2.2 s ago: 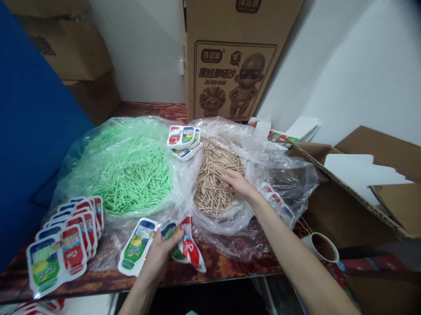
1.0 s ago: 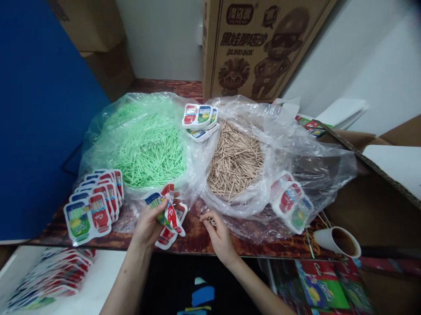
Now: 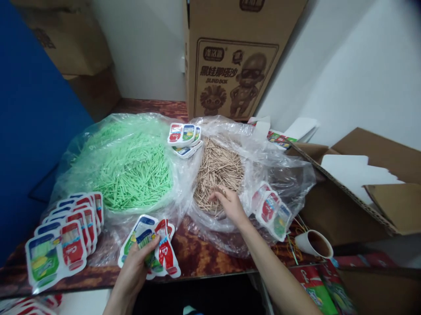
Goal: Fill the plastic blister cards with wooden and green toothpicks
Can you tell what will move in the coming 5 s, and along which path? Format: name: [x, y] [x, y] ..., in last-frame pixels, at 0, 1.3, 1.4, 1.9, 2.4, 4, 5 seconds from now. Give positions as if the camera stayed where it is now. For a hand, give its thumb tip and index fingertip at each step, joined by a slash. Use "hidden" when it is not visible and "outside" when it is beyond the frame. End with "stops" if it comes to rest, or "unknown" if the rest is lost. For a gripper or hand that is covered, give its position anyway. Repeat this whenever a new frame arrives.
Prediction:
green and red soda-print pouch: [159, 250] [195, 247] [192, 247] [193, 249] [190, 252] [190, 254] [194, 252]
bunch of wooden toothpicks: [219, 193] [215, 212] [212, 212] [208, 209] [208, 216] [223, 181] [205, 224]
left hand: [163, 237]/[160, 230] [199, 245]/[192, 252] [199, 246]/[191, 253] [196, 246]/[190, 256] [192, 249]/[186, 256] [193, 249]/[188, 257] [197, 249]/[196, 247]
right hand: [214, 193]/[210, 189] [206, 211]/[198, 211] [205, 212]/[197, 213] [205, 206]/[202, 208] [198, 215]/[191, 216] [225, 182]/[221, 184] [202, 219]/[199, 224]

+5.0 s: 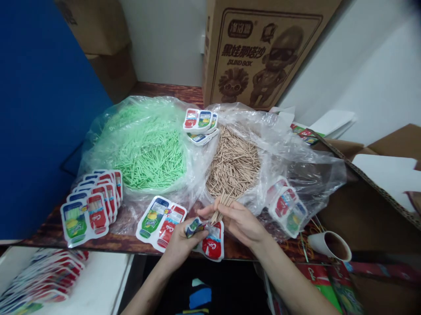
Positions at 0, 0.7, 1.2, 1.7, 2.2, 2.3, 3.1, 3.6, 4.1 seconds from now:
green and red soda-print pouch: [205, 235] [206, 237] [205, 236] [203, 223] [196, 221] [191, 222] [82, 223] [83, 208] [81, 214]
bunch of wooden toothpicks: [220, 210] [223, 212] [217, 214] [213, 218] hidden hidden hidden hidden hidden
left hand: [209, 233]/[207, 231] [209, 235]/[207, 234] [209, 236]/[202, 240] [202, 223]/[202, 226] [193, 221]/[191, 228] [193, 221]/[192, 227] [83, 212]/[45, 216] [79, 205]/[58, 203] [150, 210]/[148, 213]
right hand: [218, 205]/[214, 210] [224, 210]/[222, 216] [214, 211]/[211, 216] [223, 211]/[216, 209] [214, 218]/[207, 215] [208, 222]/[203, 221] [202, 234]/[198, 234] [202, 235]/[198, 240] [193, 240]/[187, 246]

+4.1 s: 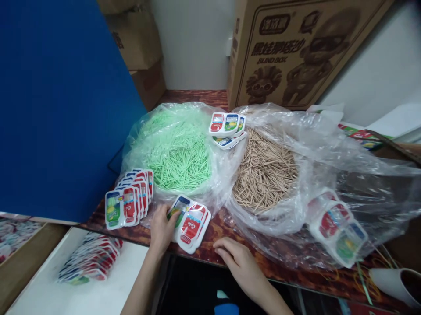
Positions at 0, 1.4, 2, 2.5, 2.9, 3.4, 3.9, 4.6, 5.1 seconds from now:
green and red soda-print pouch: [187, 222] [187, 223] [189, 222] [174, 212] [169, 166] [173, 214] [179, 221] [184, 222] [191, 223]
bunch of green toothpicks: hidden hidden [189, 169] [200, 162] [199, 170] [214, 185] [223, 227] stops
left hand: [177, 211]/[175, 214] [182, 215]/[185, 215] [182, 215]/[185, 215] [168, 201]/[169, 200] [172, 165]/[171, 165] [178, 208]/[175, 206] [181, 214]/[178, 213] [186, 212]/[183, 212] [192, 214]/[187, 212]
right hand: [220, 249]/[214, 253] [176, 170]/[176, 169] [185, 164]/[185, 166] [194, 157]/[196, 159] [193, 172]/[193, 164] [210, 189]/[209, 191] [220, 227]/[213, 227] stops

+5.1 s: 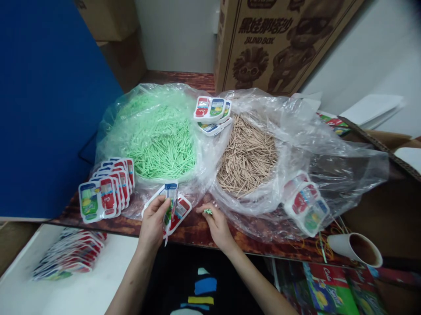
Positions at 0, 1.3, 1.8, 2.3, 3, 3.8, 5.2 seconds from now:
green and red soda-print pouch: [170, 210] [202, 238] [206, 226] [209, 233] [207, 220] [205, 219] [200, 223]
bunch of green toothpicks: [208, 212] [213, 199] [203, 209] hidden hidden hidden hidden
left hand: [174, 201]/[169, 199] [194, 218]/[197, 220] [197, 216]/[193, 217] [207, 231]/[207, 225] [208, 219]/[203, 227] [210, 218]/[203, 224] [205, 222]/[201, 222]
right hand: [204, 212]/[198, 214] [204, 201]/[202, 201] [216, 216]/[206, 209] [221, 219]/[204, 214] [219, 219]/[216, 224] [240, 185]/[240, 184] [252, 159]/[254, 163]

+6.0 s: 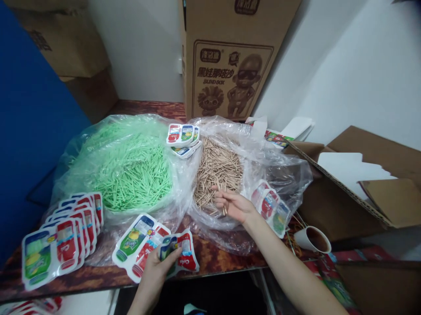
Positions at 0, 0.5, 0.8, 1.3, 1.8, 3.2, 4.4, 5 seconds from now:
green and red soda-print pouch: [178, 253] [159, 244] [158, 246] [159, 246] [158, 246] [164, 246] [169, 247] [174, 250]
bunch of wooden toothpicks: [222, 197] [204, 226] [205, 236] [202, 239] [214, 208] [204, 235] stops
left hand: [184, 250]/[179, 253] [162, 240]/[160, 238] [161, 241]/[159, 237] [162, 241]/[159, 235] [162, 241]/[159, 238] [167, 242]/[164, 238] [171, 244]/[170, 241] [179, 249]/[177, 248]
right hand: [217, 195]/[214, 191] [197, 230]/[195, 228] [199, 236]/[195, 238] [196, 237]/[189, 238] [212, 211]/[207, 215] [197, 235]/[192, 239] stops

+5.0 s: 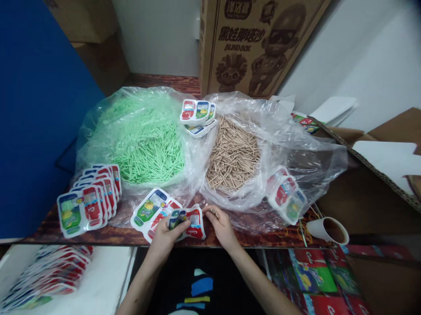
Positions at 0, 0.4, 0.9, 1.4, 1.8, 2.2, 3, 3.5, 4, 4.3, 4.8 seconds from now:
green and red soda-print pouch: [186, 222] [199, 225] [192, 219] [182, 217] [86, 223] [86, 214] [96, 212] [84, 230] [75, 226] [94, 224] [83, 231]
stack of filled pouches: [92, 195] [92, 195] [92, 195] [92, 195] [92, 195] [92, 195] [93, 199] [85, 217] [72, 216] [91, 214] [82, 222]
bunch of wooden toothpicks: [214, 212] [216, 195] [207, 210] hidden hidden hidden hidden hidden hidden hidden hidden
left hand: [191, 222]/[189, 220] [204, 226]/[203, 220] [197, 221]/[195, 222] [187, 217]/[187, 221] [83, 212]/[80, 210] [79, 207]/[60, 204] [84, 204]/[79, 201] [78, 223]/[74, 211] [80, 226]/[59, 209] [99, 225]/[92, 214] [91, 225]/[87, 219]
right hand: [206, 213]/[203, 214] [218, 186]/[215, 190] [204, 214]/[199, 199] [196, 222]/[190, 218] [209, 211]/[204, 211] [151, 196]/[148, 195] [101, 178]/[99, 182] [86, 205]/[86, 191] [103, 221]/[89, 200] [122, 219]/[111, 204] [117, 219]/[107, 211]

